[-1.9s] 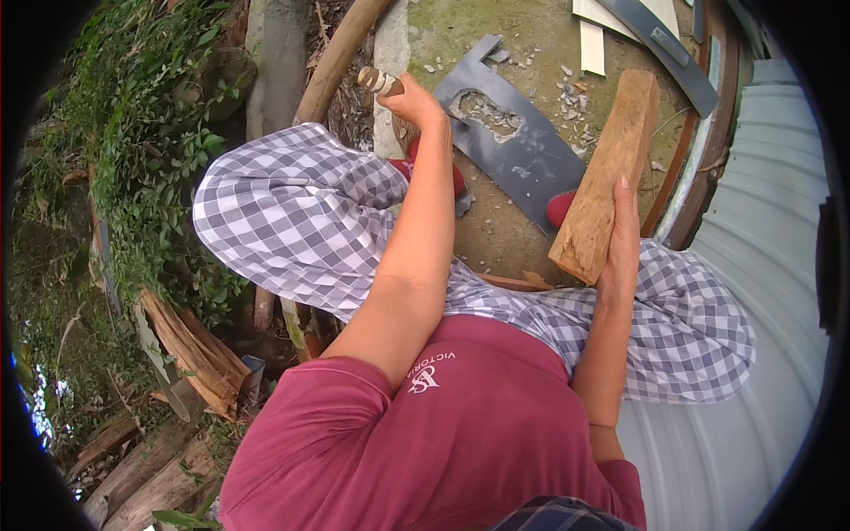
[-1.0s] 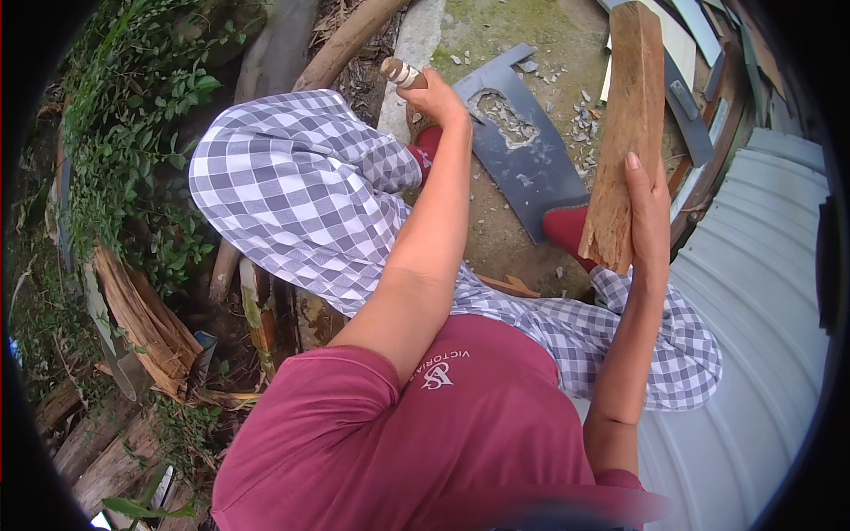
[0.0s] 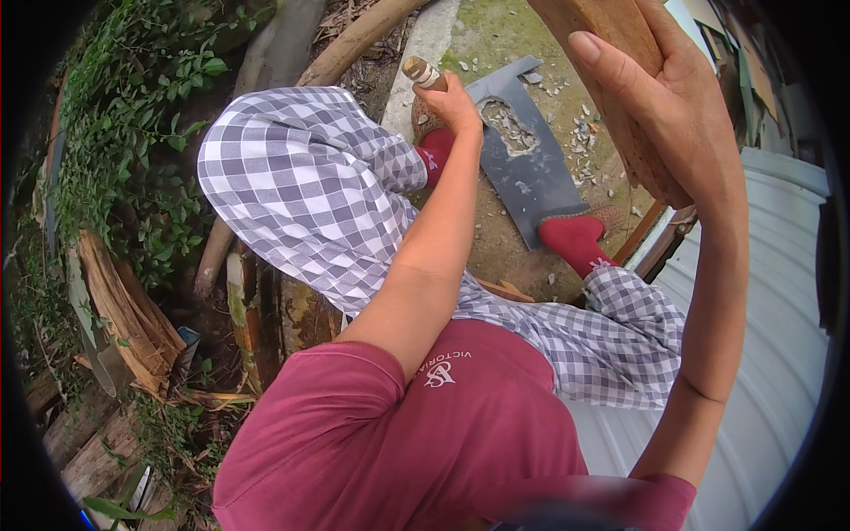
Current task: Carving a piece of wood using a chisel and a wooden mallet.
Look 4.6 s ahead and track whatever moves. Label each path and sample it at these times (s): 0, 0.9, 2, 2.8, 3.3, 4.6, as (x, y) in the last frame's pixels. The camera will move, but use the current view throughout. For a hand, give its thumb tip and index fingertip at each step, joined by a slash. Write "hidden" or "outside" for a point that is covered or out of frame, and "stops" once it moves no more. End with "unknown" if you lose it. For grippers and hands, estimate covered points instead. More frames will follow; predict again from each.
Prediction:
wood-handled chisel: (440, 85) (457, 89) (425, 89) (427, 76) (424, 81) (454, 82)
long wooden block (mallet): (618, 53) (559, 29) (665, 109) (668, 236) (658, 230) (476, 19)
left hand: (449, 71)/(418, 77) (465, 77)/(439, 80) (434, 76)/(413, 79) (435, 62)/(425, 65) (431, 68)/(417, 70) (461, 74)/(433, 76)
right hand: (523, 62)/outside (483, 1)/outside (675, 148)/(676, 119) (676, 247)/(657, 230) (662, 240)/(646, 225) (451, 21)/(444, 2)

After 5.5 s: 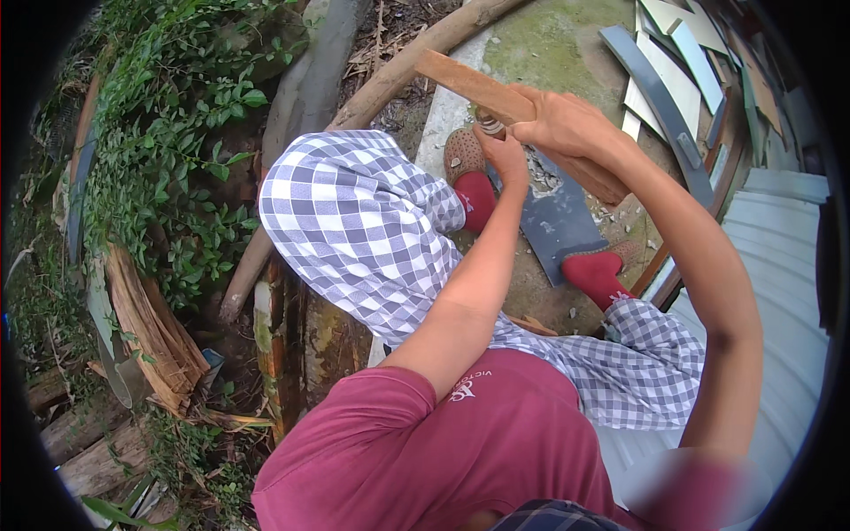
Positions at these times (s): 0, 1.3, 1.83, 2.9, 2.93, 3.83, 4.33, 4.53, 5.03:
wood-handled chisel: (495, 130) (506, 130) (493, 130) (474, 130) (472, 131) (451, 131) (458, 131) (469, 132) (484, 128)
long wooden block (mallet): (521, 117) (589, 76) (612, 151) (641, 232) (639, 231) (638, 234) (625, 152) (522, 38) (465, 60)
left hand: (504, 112)/(485, 112) (515, 120)/(496, 117) (507, 114)/(484, 112) (475, 112)/(454, 110) (479, 116)/(465, 117) (457, 113)/(436, 117) (464, 117)/(439, 119) (475, 119)/(448, 121) (493, 110)/(466, 115)
right hand: (523, 126)/(507, 79) (549, 2)/outside (602, 179)/(614, 134) (642, 242)/(646, 228) (642, 242)/(645, 228) (638, 242)/(644, 225) (616, 163)/(627, 117) (533, 77)/(520, 11) (476, 102)/(454, 45)

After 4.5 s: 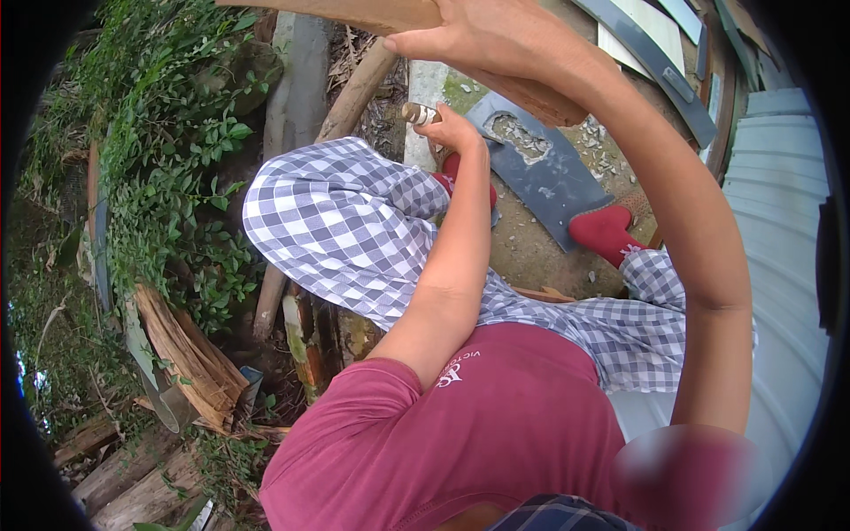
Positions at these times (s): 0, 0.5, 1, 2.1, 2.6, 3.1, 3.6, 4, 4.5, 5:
wood-handled chisel: (438, 119) (449, 111) (447, 112) (456, 111) (458, 109) (466, 108) (463, 106) (463, 106) (471, 104) (463, 107)
long wooden block (mallet): (405, 19) (378, 57) (394, 35) (508, 56) (482, 56) (475, 45) (494, 58) (514, 67) (527, 67) (567, 102)
left hand: (440, 105)/(416, 114) (452, 92)/(429, 104) (451, 94)/(426, 104) (460, 98)/(430, 107) (460, 99)/(435, 107) (468, 97)/(443, 104) (471, 97)/(444, 102) (473, 96)/(448, 100) (478, 99)/(455, 101) (468, 97)/(443, 100)
right hand: (418, 51)/outside (396, 92)/(368, 46) (413, 72)/(393, 26) (451, 32)/outside (409, 51)/outside (386, 14)/outside (427, 27)/outside (462, 43)/(467, 2) (466, 51)/(462, 3) (553, 106)/(558, 81)

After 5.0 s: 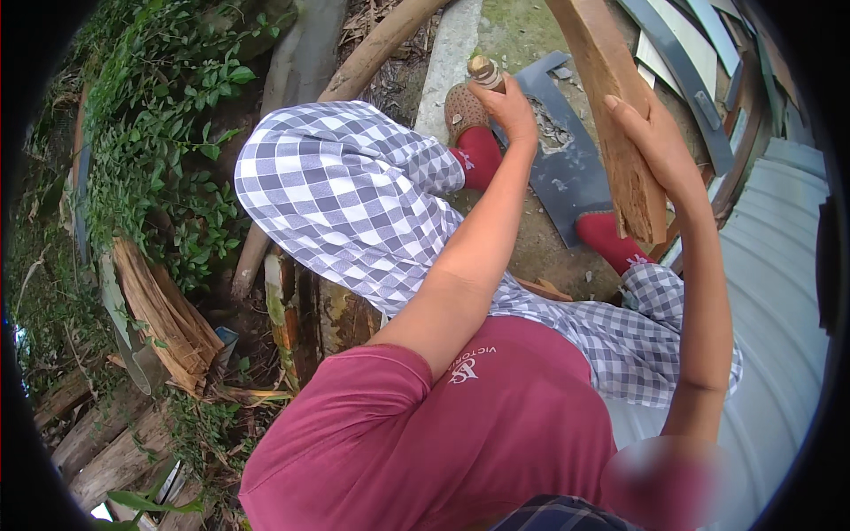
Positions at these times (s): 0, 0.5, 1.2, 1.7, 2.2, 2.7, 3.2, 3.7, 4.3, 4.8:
wood-handled chisel: (494, 82) (452, 91) (497, 44) (481, 76) (472, 78) (471, 73) (486, 72) (538, 82) (559, 93) (479, 68)
long wooden block (mallet): (618, 106) (652, 201) (648, 190) (643, 188) (640, 187) stops
left hand: (501, 73)/(473, 71) (452, 76)/(436, 76) (516, 37)/(493, 25) (494, 66)/(471, 59) (484, 67)/(462, 61) (484, 61)/(475, 61) (503, 62)/(492, 62) (555, 82)/(541, 77) (575, 94)/(561, 85) (496, 57)/(481, 52)
right hand: (607, 108)/(609, 81) (668, 195)/(647, 192) (656, 193)/(642, 182) (652, 191)/(639, 179) unknown

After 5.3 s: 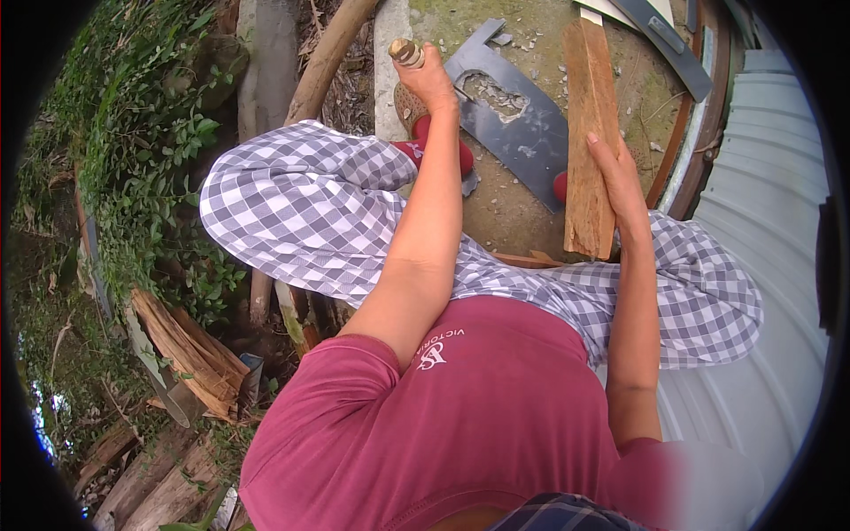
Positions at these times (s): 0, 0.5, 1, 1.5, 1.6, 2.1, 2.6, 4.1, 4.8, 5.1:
wood-handled chisel: (416, 60) (419, 60) (434, 66) (438, 65) (439, 59) (451, 58) (427, 50) (496, 113) (477, 140) (472, 137)
long wooden block (mallet): (591, 135) (568, 96) (459, 54) (468, 53) (467, 18) (457, 108) (625, 138) (643, 149) (638, 149) (635, 148)
left hand: (427, 45)/(415, 45) (431, 46)/(419, 46) (446, 48)/(429, 46) (449, 51)/(436, 55) (453, 50)/(438, 52) (463, 57)/(456, 59) (439, 27)/(429, 34) (500, 106)/(490, 91) (473, 129)/(470, 121) (473, 125)/(469, 118)
right hand: (593, 137)/(589, 131) (570, 89)/(568, 81) (463, 69)/(451, 31) (467, 77)/(458, 24) (443, 34)/outside (497, 148)/(484, 94) (636, 138)/(620, 135) (657, 154)/(630, 138) stops

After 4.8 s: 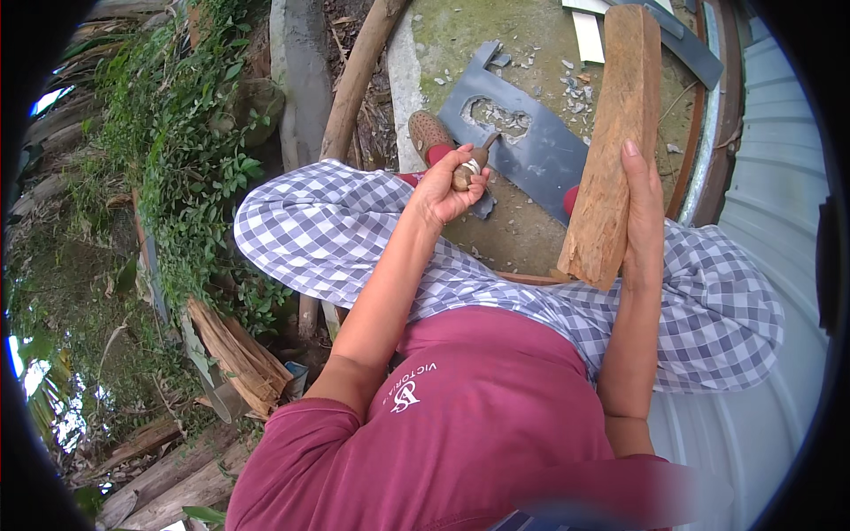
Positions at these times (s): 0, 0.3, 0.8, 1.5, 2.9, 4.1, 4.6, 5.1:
wood-handled chisel: (475, 162) (471, 160) (442, 121) (460, 102) (528, 108) (541, 122) stops
long wooden block (mallet): (619, 146) (616, 145) (614, 145) (611, 146) (586, 145) (647, 190) (656, 169) (613, 170)
left hand: (467, 152)/(470, 145) (467, 148)/(469, 142) (464, 116)/(449, 106) (479, 98)/(464, 92) (548, 111)/(530, 92) (569, 124)/(563, 109) (566, 118)/(557, 103) (565, 117)/(557, 102)
right hand: (633, 144)/(617, 141) (628, 144)/(613, 144) (625, 143)/(612, 143) (623, 143)/(610, 143) (588, 156)/(592, 146) (652, 187)/(635, 173) (658, 165)/(643, 156) (616, 174)/(613, 169)

